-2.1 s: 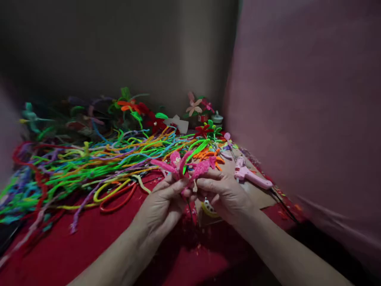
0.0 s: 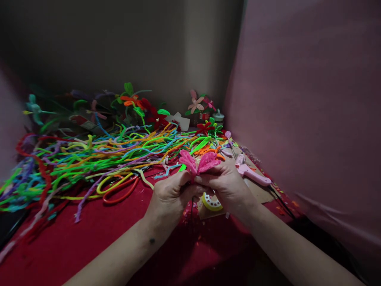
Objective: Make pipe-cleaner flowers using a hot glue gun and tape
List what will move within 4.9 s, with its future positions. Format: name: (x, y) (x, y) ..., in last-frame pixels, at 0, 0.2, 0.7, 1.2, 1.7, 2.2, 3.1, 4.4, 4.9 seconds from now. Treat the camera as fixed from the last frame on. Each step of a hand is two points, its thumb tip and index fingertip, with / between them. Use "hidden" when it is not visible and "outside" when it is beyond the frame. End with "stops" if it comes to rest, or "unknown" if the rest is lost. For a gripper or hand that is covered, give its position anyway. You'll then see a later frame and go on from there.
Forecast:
pink pipe-cleaner flower: (197, 165) (197, 165) (201, 164) (203, 167) (198, 161) (179, 151) (176, 150) (177, 152) (179, 153)
pink pipe-cleaner petal: hidden hidden hidden hidden hidden (212, 160) (216, 162) (212, 167) (206, 165)
left hand: (203, 187)/(203, 189) (202, 186)/(204, 186) (199, 175)/(200, 177) (202, 180)/(202, 190) (195, 172)/(193, 185) (177, 158)/(177, 168) (176, 156)/(175, 167) (180, 160)/(176, 167) (180, 159)/(176, 169)
right hand: (194, 179)/(195, 178) (195, 179)/(198, 183) (200, 178)/(198, 175) (199, 182)/(199, 188) (197, 182)/(193, 175) (215, 152)/(209, 152) (219, 153)/(214, 154) (217, 159)/(213, 161) (210, 164)/(211, 163)

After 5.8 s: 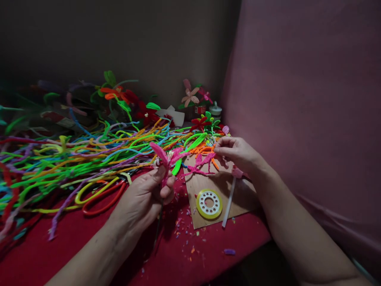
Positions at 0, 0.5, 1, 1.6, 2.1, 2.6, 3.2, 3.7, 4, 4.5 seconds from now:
pink pipe-cleaner flower: (167, 158) (175, 166) (172, 162) (174, 163) (171, 161) (168, 160) (171, 160) stops
pink pipe-cleaner petal: (208, 159) (193, 172) (190, 170) (192, 171) (190, 171) stops
pink hot glue gun: (239, 172) (239, 172) (239, 172) (244, 168) (272, 164) (229, 198) (225, 197) (228, 196) (227, 196) (225, 198)
left hand: (169, 168)/(167, 176) (182, 175)/(181, 175) (173, 171)/(173, 179) (174, 171)/(175, 181) (173, 171)/(172, 176) (172, 171)/(172, 176) (175, 172)/(175, 176) (177, 175)/(177, 178) (177, 175)/(176, 181) (176, 175)/(177, 183)
right hand: (214, 152)/(219, 152) (202, 169)/(202, 163) (206, 169)/(205, 161) (250, 176)/(246, 158) (251, 179)/(245, 161) (218, 214)/(201, 185) (214, 213)/(199, 183) (217, 213)/(204, 178) (216, 213)/(200, 180) (218, 211)/(198, 185)

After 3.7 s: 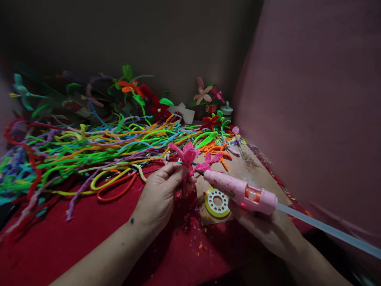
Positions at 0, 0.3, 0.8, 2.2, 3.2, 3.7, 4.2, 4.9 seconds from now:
pink pipe-cleaner flower: (187, 155) (187, 155) (188, 155) (188, 154) (194, 159) (202, 165) stops
pink pipe-cleaner petal: (202, 168) (202, 168) (202, 169) (204, 168) (214, 173) (221, 167) (219, 168) (219, 172)
pink hot glue gun: (243, 193) (243, 193) (243, 195) hidden (262, 173) stops
left hand: (191, 169)/(189, 172) (190, 169)/(189, 175) (189, 169)/(190, 177) (192, 170)/(189, 174) (198, 174)/(191, 177) (205, 179)/(206, 184) (201, 178)/(203, 186) (199, 180)/(198, 193)

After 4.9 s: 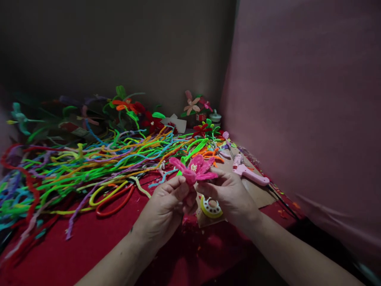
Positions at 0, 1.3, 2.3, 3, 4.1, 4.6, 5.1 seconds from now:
pink pipe-cleaner flower: (193, 171) (200, 174) (174, 156) (174, 159) (169, 157) stops
pink pipe-cleaner petal: (207, 176) (211, 185) hidden hidden hidden hidden hidden
yellow tape roll: (212, 206) (212, 206) (213, 204) (205, 185) (197, 198) (196, 188) (197, 187)
left hand: (190, 184)/(190, 196) (198, 188)/(200, 196) (179, 171)/(177, 176) (181, 169)/(184, 174) (174, 172)/(175, 178) (170, 167)/(173, 171) (170, 169)/(177, 168)
right hand: (197, 190)/(196, 185) (200, 192)/(201, 196) (212, 214)/(203, 195) (202, 192)/(197, 169) (188, 190)/(183, 194) (190, 177)/(185, 183) (189, 175)/(185, 185)

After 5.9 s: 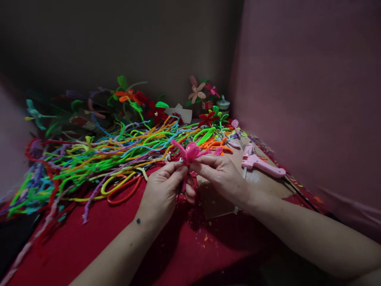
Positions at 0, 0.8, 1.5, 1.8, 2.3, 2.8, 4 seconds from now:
pink pipe-cleaner flower: (189, 153) (194, 156) (195, 158) (195, 156) (197, 152) (198, 152) (193, 153)
left hand: (191, 167)/(193, 176) (190, 173)/(189, 179) (190, 170)/(189, 179) (192, 170)/(191, 182) (190, 175)/(183, 159) (189, 173)/(190, 167) (189, 172)/(190, 179)
right hand: (193, 165)/(186, 182) (189, 167)/(186, 171) (192, 175)/(186, 170) (189, 171)/(184, 169) (192, 164)/(191, 164) (191, 165)/(189, 162) (191, 166)/(182, 162)

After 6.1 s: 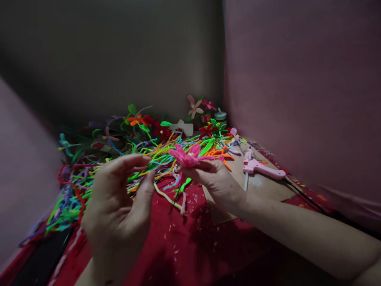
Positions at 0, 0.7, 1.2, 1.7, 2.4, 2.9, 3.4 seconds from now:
pink pipe-cleaner flower: (189, 158) (189, 158) (186, 160) (186, 154) (184, 164) (188, 162) (183, 169)
right hand: (185, 173)/(183, 169) (186, 172)/(179, 169) (189, 171)/(180, 175) (185, 167)/(180, 166) (186, 177)/(179, 175) (187, 175)/(183, 173) (184, 184)/(182, 182)

